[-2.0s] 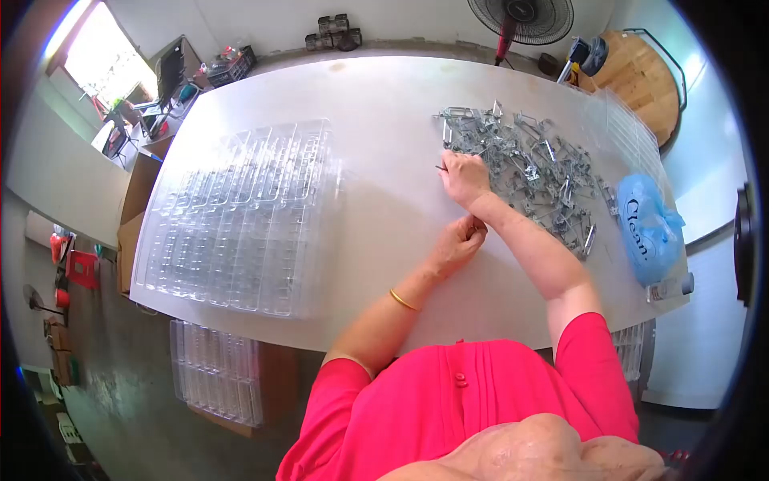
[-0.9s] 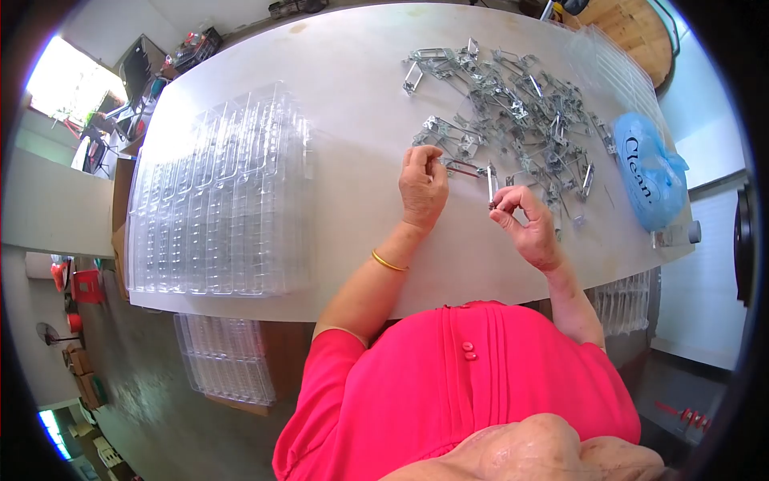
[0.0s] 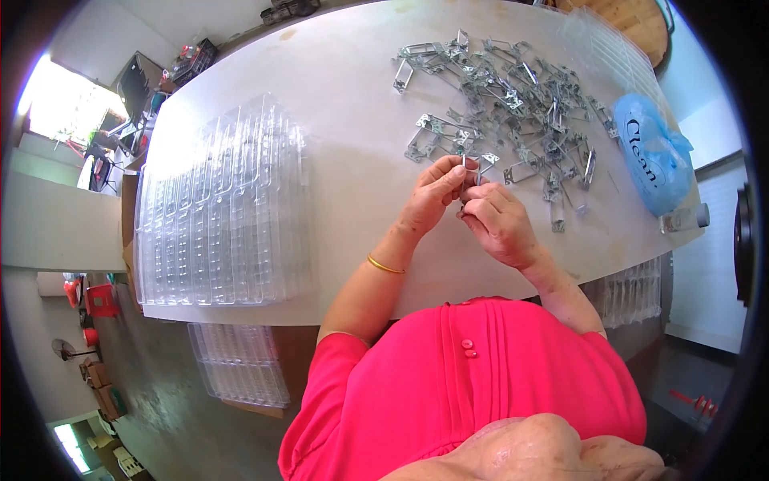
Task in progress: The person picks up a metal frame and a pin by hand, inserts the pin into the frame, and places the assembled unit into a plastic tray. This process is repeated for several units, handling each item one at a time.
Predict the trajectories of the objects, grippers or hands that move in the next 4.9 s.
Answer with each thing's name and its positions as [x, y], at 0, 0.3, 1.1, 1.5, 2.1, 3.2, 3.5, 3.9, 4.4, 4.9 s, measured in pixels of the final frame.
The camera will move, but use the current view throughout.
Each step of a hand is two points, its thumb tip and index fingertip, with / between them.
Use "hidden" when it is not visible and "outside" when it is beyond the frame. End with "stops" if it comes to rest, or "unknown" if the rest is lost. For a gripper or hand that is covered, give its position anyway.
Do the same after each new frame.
thin dark metal pin: hidden [473, 183] [503, 158] [501, 159] [482, 167] [487, 164] [484, 163] [483, 166] [487, 169] [480, 168]
left hand: [458, 166]/[475, 165] [449, 159]/[464, 163] [466, 179]/[475, 196] [465, 176]/[473, 194] [479, 194]/[467, 185] [472, 183]/[476, 161] [473, 184]/[479, 164] [481, 192]/[487, 164] [484, 195]/[490, 162] [481, 198]/[477, 174]
right hand: [469, 216]/[474, 210] [471, 213]/[476, 205] [496, 161]/[500, 155] [494, 161]/[498, 155] [496, 163]/[497, 183] [498, 172]/[500, 176] [496, 170]/[500, 177] [493, 169]/[497, 184] [499, 174]/[500, 166] [488, 173]/[489, 169]

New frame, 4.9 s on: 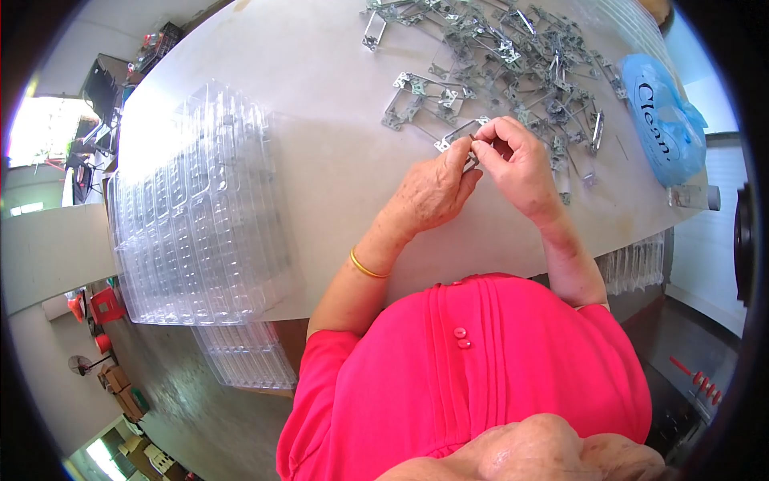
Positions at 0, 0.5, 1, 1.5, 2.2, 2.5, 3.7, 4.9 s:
rectangular metal frame: [469, 164] [472, 166] [476, 165] [451, 171] [456, 146] [460, 152] [485, 175] [472, 153]
thin dark metal pin: [472, 139] [479, 138] [487, 137] [496, 135] [479, 143] [474, 141] [493, 159] [486, 156]
left hand: [474, 174]/[469, 146] [473, 180]/[463, 164] [470, 183]/[469, 158] [448, 141]/[471, 147] [459, 152]/[461, 137] [468, 163]/[463, 140] [483, 189]/[490, 162] [476, 163]/[477, 145]
right hand: [483, 146]/[483, 140] [476, 144]/[477, 150] [477, 141]/[476, 149] [519, 139]/[518, 136] [492, 150]/[502, 156] [486, 148]/[488, 159] [488, 137]/[489, 148] [493, 161]/[503, 163]

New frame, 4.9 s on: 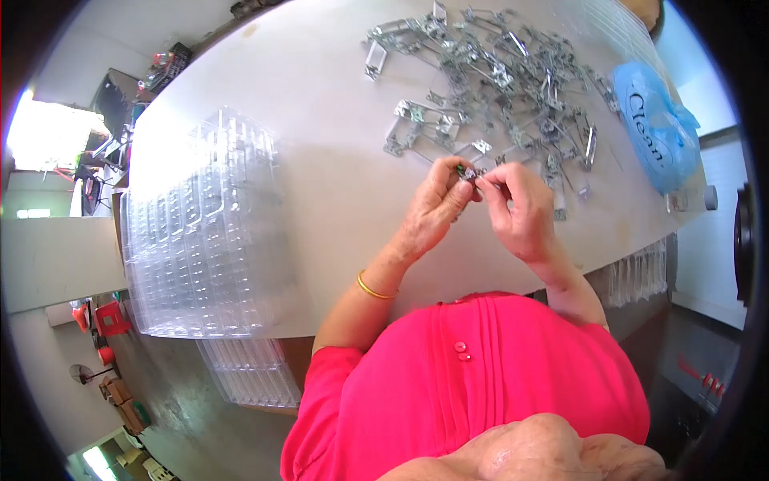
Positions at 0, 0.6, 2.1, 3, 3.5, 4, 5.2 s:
rectangular metal frame: [466, 176] [463, 177] [488, 203] [478, 180] [485, 187] [496, 192] [475, 171]
thin dark metal pin: [478, 178] [476, 176] hidden [497, 171] [494, 168] [517, 161] [495, 162]
left hand: [470, 185]/[471, 168] [476, 191]/[469, 172] [475, 188]/[474, 201] [470, 183]/[472, 192] [474, 198]/[474, 198] [481, 205]/[481, 210] [469, 188]/[472, 187]
right hand: [485, 183]/[494, 183] [484, 183]/[494, 185] [501, 190]/[502, 183] [510, 177]/[509, 168] [503, 176]/[489, 175] [524, 153]/[525, 154] [507, 170]/[511, 175]

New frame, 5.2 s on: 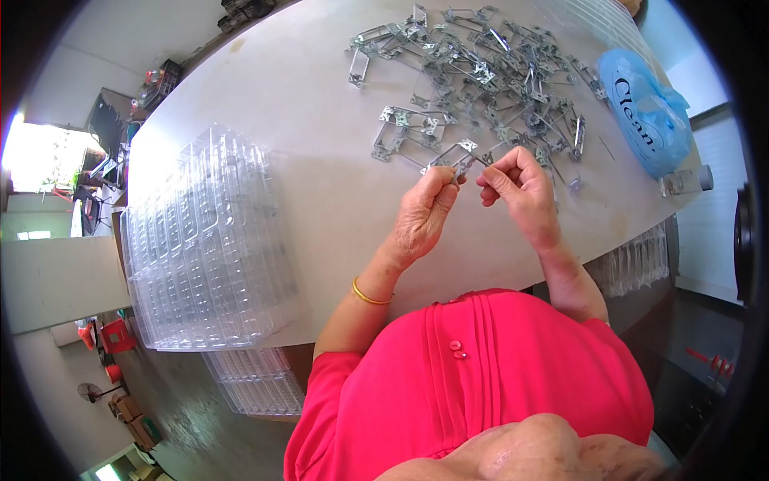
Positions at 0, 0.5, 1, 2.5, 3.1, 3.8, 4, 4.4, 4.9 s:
rectangular metal frame: [460, 171] [471, 182] [486, 201] [483, 200] [468, 267] [124, 302] [130, 292] [133, 291] [138, 295]
thin dark metal pin: [479, 160] [480, 163] [496, 176] hidden hidden [453, 219] [450, 218] stops
left hand: [455, 187]/[458, 186] [461, 193]/[467, 189] [470, 208]/[477, 207] [475, 201]/[476, 207] [453, 281]/[453, 290] [130, 307]/[130, 311] [136, 295]/[134, 298] [138, 296]/[137, 296] [139, 301]/[141, 296]
right hand: [491, 167]/[496, 172] [486, 173]/[489, 174] [496, 156]/[491, 169] [502, 178]/[493, 169] [507, 215]/[498, 204] [459, 223]/[453, 217] [455, 221]/[450, 216] stops

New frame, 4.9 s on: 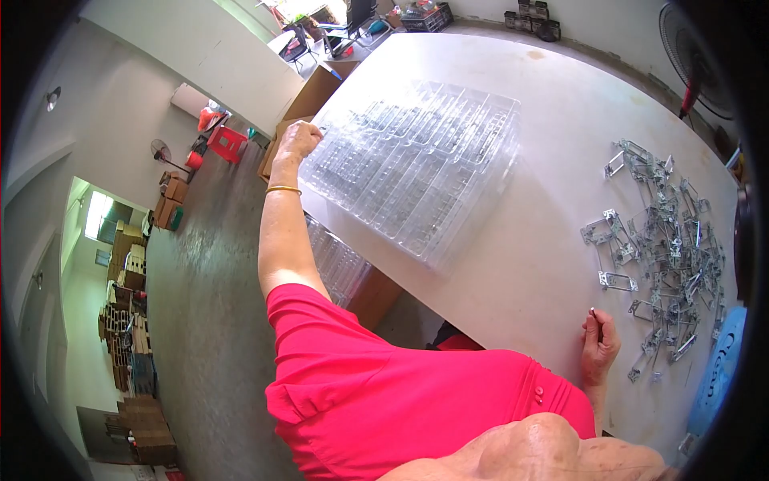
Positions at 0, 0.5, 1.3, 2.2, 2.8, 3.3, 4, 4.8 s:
rectangular metal frame: [321, 132] [321, 148] hidden hidden hidden hidden hidden hidden
thin dark metal pin: [594, 313] [598, 313] [603, 313] [601, 316] [606, 315] [611, 313] [606, 309] [614, 285]
rectangular metal frame: [620, 234] [620, 234] hidden [638, 247] [602, 220] [589, 290] [579, 283] [583, 292]
left hand: [317, 137]/[321, 136] [307, 134]/[314, 133] [649, 219]/[655, 221] [628, 245]/[641, 243] [598, 209]/[609, 197] [582, 261]/[602, 259] [579, 249]/[602, 267] [596, 267]/[607, 284]
right hand: [593, 318]/[593, 313] [595, 317]/[595, 311] [601, 323]/[600, 318] [598, 321]/[600, 316] [602, 322]/[603, 316] [606, 321]/[604, 310] [601, 318]/[600, 305] [616, 297]/[617, 292]

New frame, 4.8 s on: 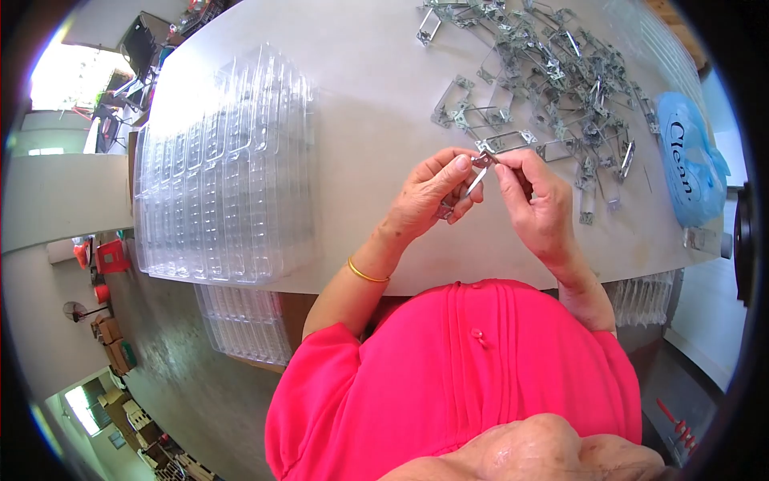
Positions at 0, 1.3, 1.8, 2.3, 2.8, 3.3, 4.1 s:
thin dark metal pin: [494, 159] hidden [510, 159] [497, 165] [499, 177] [496, 178] [519, 182]
rectangular metal frame: [464, 185] [485, 210] [464, 182] [475, 189] [485, 193] [452, 163] [475, 198]
left hand: [458, 152]/[486, 161] [491, 215]/[487, 196] [452, 146]/[482, 163] [478, 170]/[484, 172] [488, 195]/[475, 186] [426, 139]/[459, 135] [437, 166]/[462, 175]
right hand: [506, 170]/[503, 164] [506, 167]/[514, 172] [517, 166]/[519, 160] [502, 171]/[507, 171] [511, 169]/[498, 177] [509, 163]/[506, 170] [514, 186]/[526, 182]

